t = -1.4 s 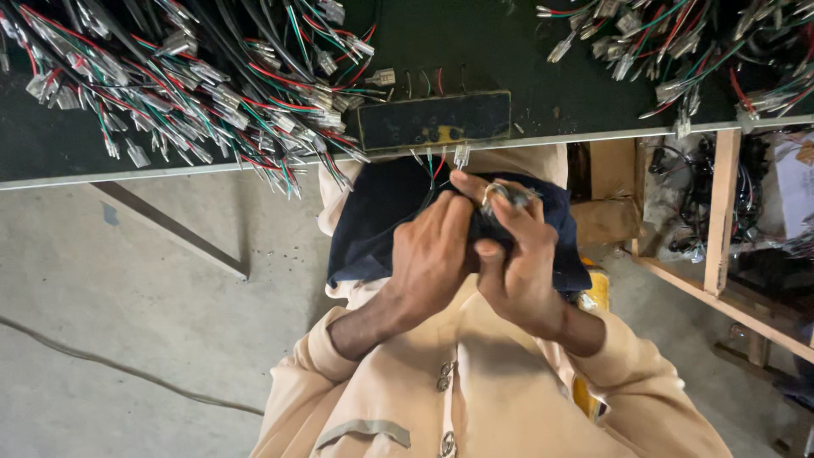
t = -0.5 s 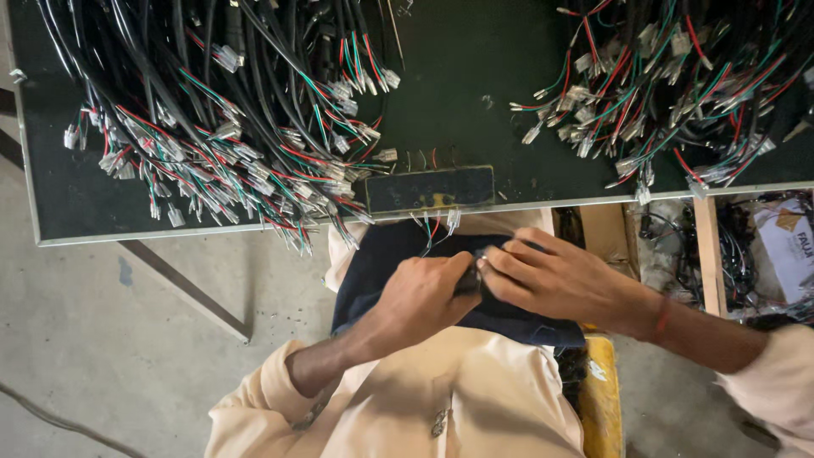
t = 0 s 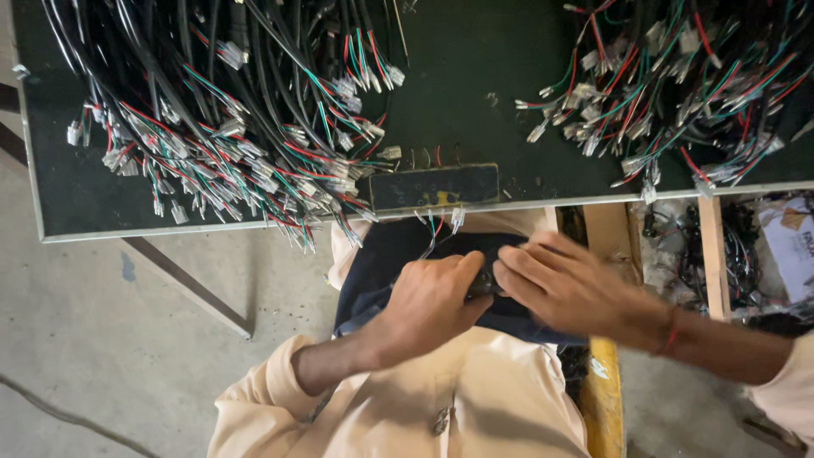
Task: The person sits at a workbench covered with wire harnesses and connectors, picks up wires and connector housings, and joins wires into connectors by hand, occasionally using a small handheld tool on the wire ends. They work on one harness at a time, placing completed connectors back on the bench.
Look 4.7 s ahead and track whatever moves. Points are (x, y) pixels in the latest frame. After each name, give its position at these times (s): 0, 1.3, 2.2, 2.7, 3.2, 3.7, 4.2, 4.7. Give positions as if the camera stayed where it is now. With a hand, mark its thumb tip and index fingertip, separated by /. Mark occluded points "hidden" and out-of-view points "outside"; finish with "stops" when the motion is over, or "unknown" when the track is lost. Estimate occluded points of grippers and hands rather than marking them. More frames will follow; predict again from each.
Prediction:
black ignition switch with wire harness: (478, 282) (484, 260) (481, 255) (414, 234) (421, 267) (431, 274) (437, 277) (437, 279)
black-headed keys on a ring: hidden (510, 254) (505, 250) (656, 231) (588, 257) (564, 262) (556, 266) (550, 267)
left hand: (488, 302)/(472, 274) (478, 274)/(471, 251) (479, 266)/(470, 244) (436, 225)/(416, 225) (454, 249)/(422, 261) (464, 259)/(431, 269) (468, 265)/(435, 273) (469, 265)/(435, 274)
right hand: (515, 285)/(497, 260) (519, 270)/(520, 262) (496, 256)/(516, 252) (592, 243)/(602, 230) (620, 220)/(580, 227) (598, 229)/(562, 234) (583, 236)/(550, 248) (578, 236)/(546, 246)

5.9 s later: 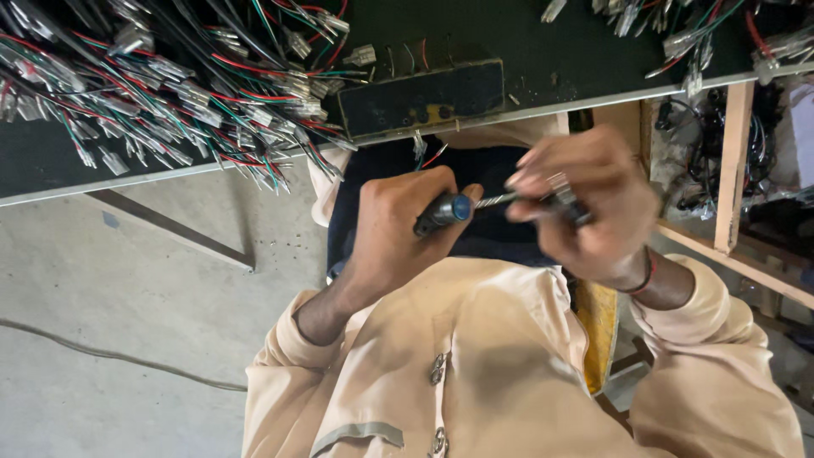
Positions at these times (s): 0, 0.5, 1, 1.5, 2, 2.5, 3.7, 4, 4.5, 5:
black ignition switch with wire harness: (441, 214) (451, 201) (477, 195) (490, 221) (488, 240) (434, 227) (480, 235) (474, 228) (471, 220) (460, 242)
black-headed keys on a ring: (549, 200) (522, 198) (530, 171) (539, 204) (567, 230) (615, 156) (511, 235) (528, 221) (503, 211) (498, 240)
left hand: (479, 197)/(441, 208) (474, 190)/(441, 195) (469, 207)/(469, 172) (475, 234)/(476, 214) (494, 239)/(479, 225) (474, 214)/(437, 221) (468, 238)/(463, 229) (490, 237)/(469, 219) (468, 223)/(461, 206) (466, 267)/(456, 239)
right hand: (500, 193)/(522, 177) (496, 192)/(517, 176) (506, 190)/(517, 170) (517, 219)/(525, 203) (545, 237)/(548, 228) (645, 161)/(609, 146) (534, 255)/(463, 219) (527, 228)/(509, 184) (507, 222)/(519, 208) (519, 247)/(508, 219)

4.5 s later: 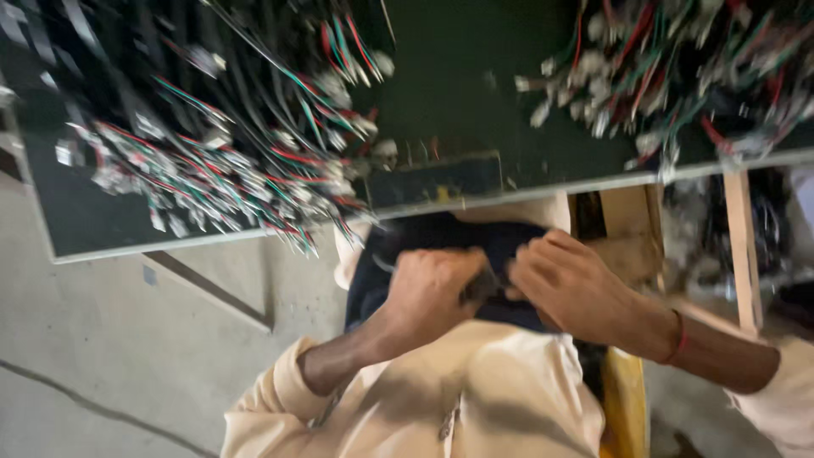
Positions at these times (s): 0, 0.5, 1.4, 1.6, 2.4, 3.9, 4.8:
black ignition switch with wire harness: (478, 286) (469, 306) hidden hidden hidden hidden hidden
black-headed keys on a ring: (507, 279) (503, 305) hidden hidden hidden hidden hidden
black ignition switch with wire harness: hidden hidden hidden hidden hidden (493, 264) (462, 278)
left hand: (476, 289)/(469, 273) (474, 331)/(465, 304) unknown
right hand: (512, 288)/(522, 276) (523, 313)/(511, 286) (374, 327)/(344, 276) (581, 182)/(578, 127) (576, 116)/(541, 80) (509, 244)/(512, 222) (476, 217)/(473, 226)

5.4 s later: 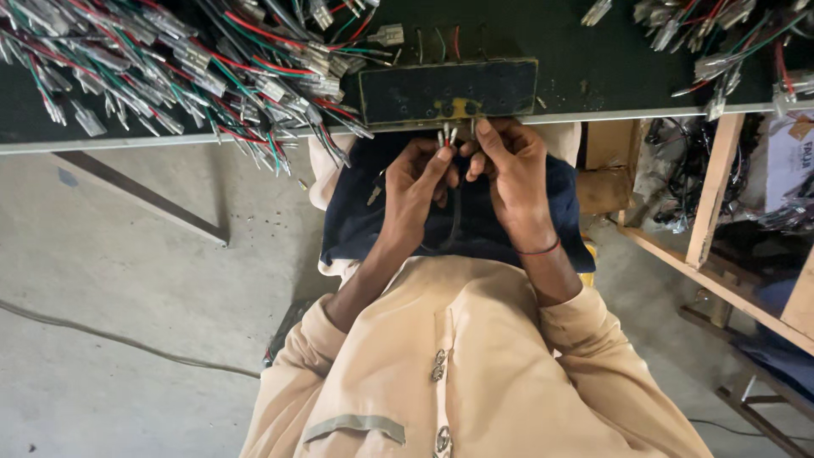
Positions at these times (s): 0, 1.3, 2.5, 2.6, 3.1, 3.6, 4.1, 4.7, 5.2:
right hand: (484, 120)/(475, 122) (473, 134)/(465, 127) (476, 134)/(467, 130) (475, 135)/(467, 131) (475, 136)/(467, 129) (468, 136)/(457, 137) (460, 137)/(452, 140) (447, 138)/(445, 135) (450, 132)/(451, 130)

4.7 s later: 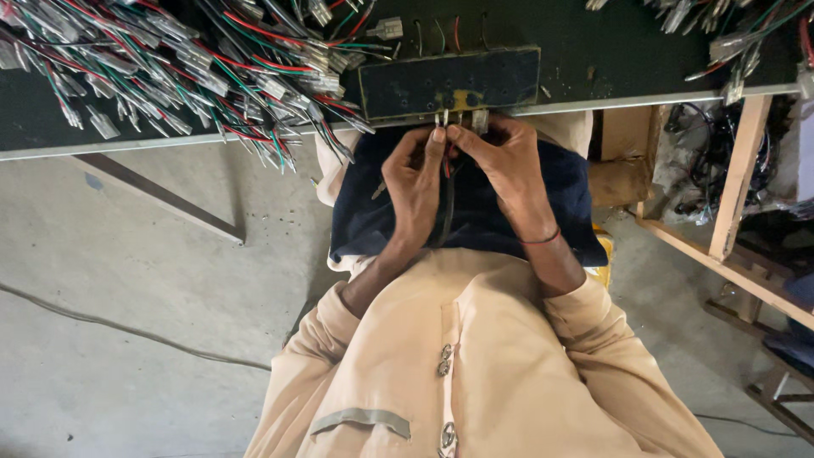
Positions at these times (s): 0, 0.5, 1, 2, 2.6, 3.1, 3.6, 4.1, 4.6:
black ignition switch with wire harness: (449, 204) (458, 206) (459, 207) (444, 205) (435, 202) (427, 184) (442, 202) (447, 188) (498, 183)
black-headed keys on a ring: (380, 188) hidden hidden hidden hidden hidden hidden (544, 203) (542, 184)
left hand: (442, 131)/(448, 133) (443, 137)/(441, 139) (446, 136)/(441, 133) (425, 133)/(420, 143) (427, 121)/(431, 131) (419, 110)/(426, 115) (519, 210)/(536, 174) (521, 209)/(517, 194) (535, 181)/(504, 183)
right hand: (453, 131)/(451, 128) (456, 125)/(457, 124) (456, 126)/(456, 126) (453, 136)/(450, 127) (422, 175)/(400, 154) (448, 186)/(422, 170) (535, 209)/(529, 193) (536, 199)/(537, 213) (706, 158)/(717, 147)

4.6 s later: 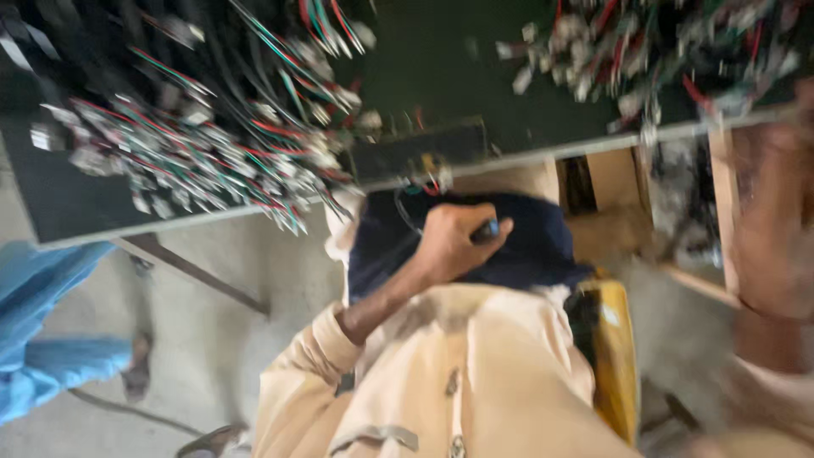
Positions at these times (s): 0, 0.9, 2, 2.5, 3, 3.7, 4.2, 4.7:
black-headed keys on a ring: (521, 228) (500, 185) hidden hidden hidden hidden hidden hidden
black ignition switch with wire harness and keys: hidden hidden hidden hidden hidden (435, 258) (472, 272) (481, 240)
left hand: (512, 226)/(486, 230) (485, 219)/(476, 182) (310, 130)/(316, 126) (435, 276)/(439, 254) (450, 221)/(477, 197) (512, 236)/(513, 223) (480, 208)/(486, 213) (478, 207)/(482, 207)
right hand: (658, 192)/(664, 182) (498, 196)/(500, 166) unknown

